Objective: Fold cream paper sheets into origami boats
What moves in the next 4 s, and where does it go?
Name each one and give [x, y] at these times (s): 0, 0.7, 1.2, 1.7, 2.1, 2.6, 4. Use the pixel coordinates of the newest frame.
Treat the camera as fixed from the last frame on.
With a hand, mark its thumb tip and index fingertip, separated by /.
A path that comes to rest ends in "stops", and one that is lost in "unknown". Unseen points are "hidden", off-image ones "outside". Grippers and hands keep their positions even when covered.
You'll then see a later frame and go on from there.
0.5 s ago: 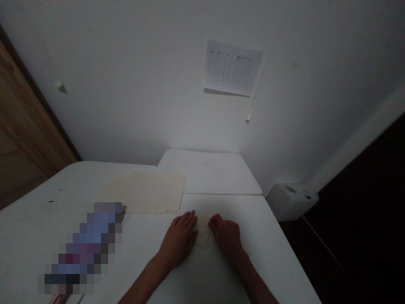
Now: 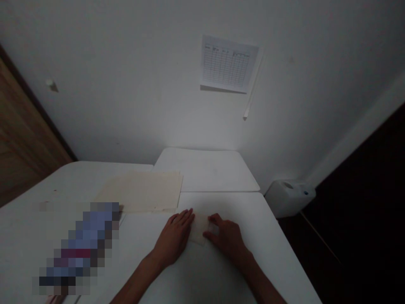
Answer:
left hand: [188, 229]/[196, 217] [183, 252]/[199, 243] [178, 252]/[191, 240] [176, 249]/[184, 236] [190, 234]/[196, 228] [192, 230]/[202, 219] [192, 239]/[200, 226]
right hand: [206, 234]/[210, 219] [204, 245]/[209, 218] [205, 243]/[209, 218] [205, 243]/[208, 219] [205, 239]/[205, 229] [206, 233]/[205, 228] [212, 227]/[207, 220]

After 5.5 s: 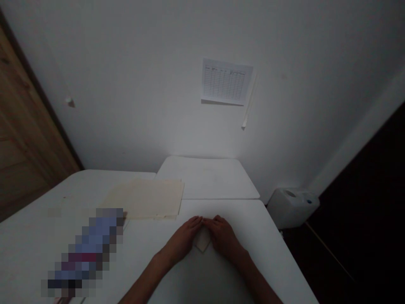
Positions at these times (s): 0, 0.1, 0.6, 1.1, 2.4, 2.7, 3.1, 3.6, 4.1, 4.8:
left hand: [189, 233]/[205, 222] [189, 235]/[205, 222] [190, 240]/[206, 230] [199, 254]/[209, 248] [189, 245]/[193, 244] [188, 244]/[190, 246] [190, 238]/[190, 245] [191, 239]/[191, 245] [191, 234]/[189, 239] [190, 233]/[190, 237]
right hand: [212, 230]/[201, 222] [213, 230]/[202, 220] [220, 239]/[209, 233] [219, 241]/[209, 233] [216, 242]/[210, 242] [218, 241]/[213, 241] [218, 238]/[215, 237] [216, 239]/[213, 231] [214, 232]/[214, 226] [213, 231]/[213, 227]

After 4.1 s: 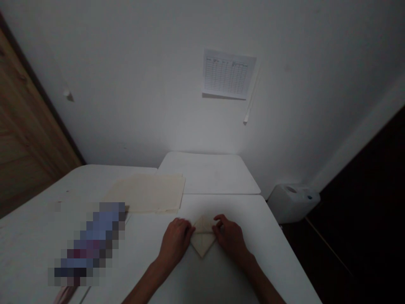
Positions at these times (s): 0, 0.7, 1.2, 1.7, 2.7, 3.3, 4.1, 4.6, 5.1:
left hand: [193, 227]/[191, 233] [192, 227]/[192, 231] [188, 236]/[207, 229] [201, 230]/[207, 231] [202, 230]/[205, 232] [201, 230]/[205, 232] [187, 243]/[203, 234] [181, 246]/[192, 235] [181, 248]/[191, 236]
right hand: [215, 226]/[215, 220] [215, 225]/[214, 221] [216, 225]/[214, 221] [216, 232]/[211, 232] [226, 241]/[218, 232] [214, 236]/[210, 234] [211, 238]/[201, 234] stops

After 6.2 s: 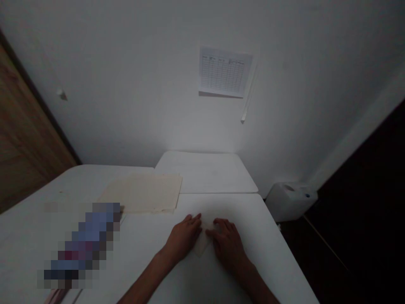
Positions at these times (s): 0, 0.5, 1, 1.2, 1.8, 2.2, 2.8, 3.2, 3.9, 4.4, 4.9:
left hand: [198, 229]/[203, 225] [198, 228]/[203, 225] [197, 229]/[203, 224] [197, 229]/[203, 225] [187, 240]/[195, 233] [183, 238]/[184, 237] [186, 232]/[190, 224] [187, 231]/[188, 229] [186, 235]/[194, 236] [189, 239]/[206, 231] [194, 232]/[195, 235]
right hand: [215, 238]/[206, 231] [220, 237]/[214, 231] [212, 241]/[203, 228] [219, 246]/[209, 234] [216, 242]/[209, 233] [214, 237]/[211, 233] [213, 232]/[210, 222] [214, 229]/[212, 230] [214, 234]/[209, 236] [212, 238]/[206, 234] [212, 230]/[213, 234]

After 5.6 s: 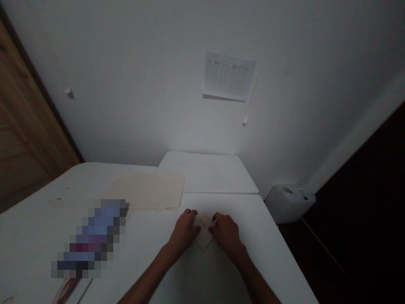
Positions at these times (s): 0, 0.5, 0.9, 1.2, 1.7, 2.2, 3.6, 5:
left hand: [195, 227]/[199, 214] [191, 229]/[194, 223] [186, 228]/[190, 231] [187, 227]/[190, 231] [186, 230]/[192, 224] [202, 249]/[209, 234] [201, 248]/[208, 243] [204, 245]/[211, 245]
right hand: [212, 229]/[213, 220] [213, 227]/[212, 216] [214, 227]/[213, 226] [217, 226]/[215, 228] [219, 227]/[215, 230] [219, 228]/[214, 230] [217, 236]/[212, 235] [217, 243]/[205, 231]

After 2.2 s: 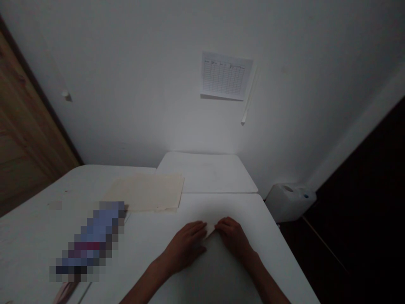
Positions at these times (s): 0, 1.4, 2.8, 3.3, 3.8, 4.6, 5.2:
left hand: [202, 249]/[209, 234] [201, 249]/[208, 243] [204, 245]/[211, 245] [203, 244]/[208, 247] [203, 243]/[207, 246] [200, 242]/[201, 229] [190, 240]/[191, 229]
right hand: [219, 228]/[214, 230] [217, 236]/[212, 235] [216, 243]/[205, 231] [224, 245]/[215, 231] [224, 240]/[219, 234] [211, 235]/[210, 229] [212, 235]/[209, 228]

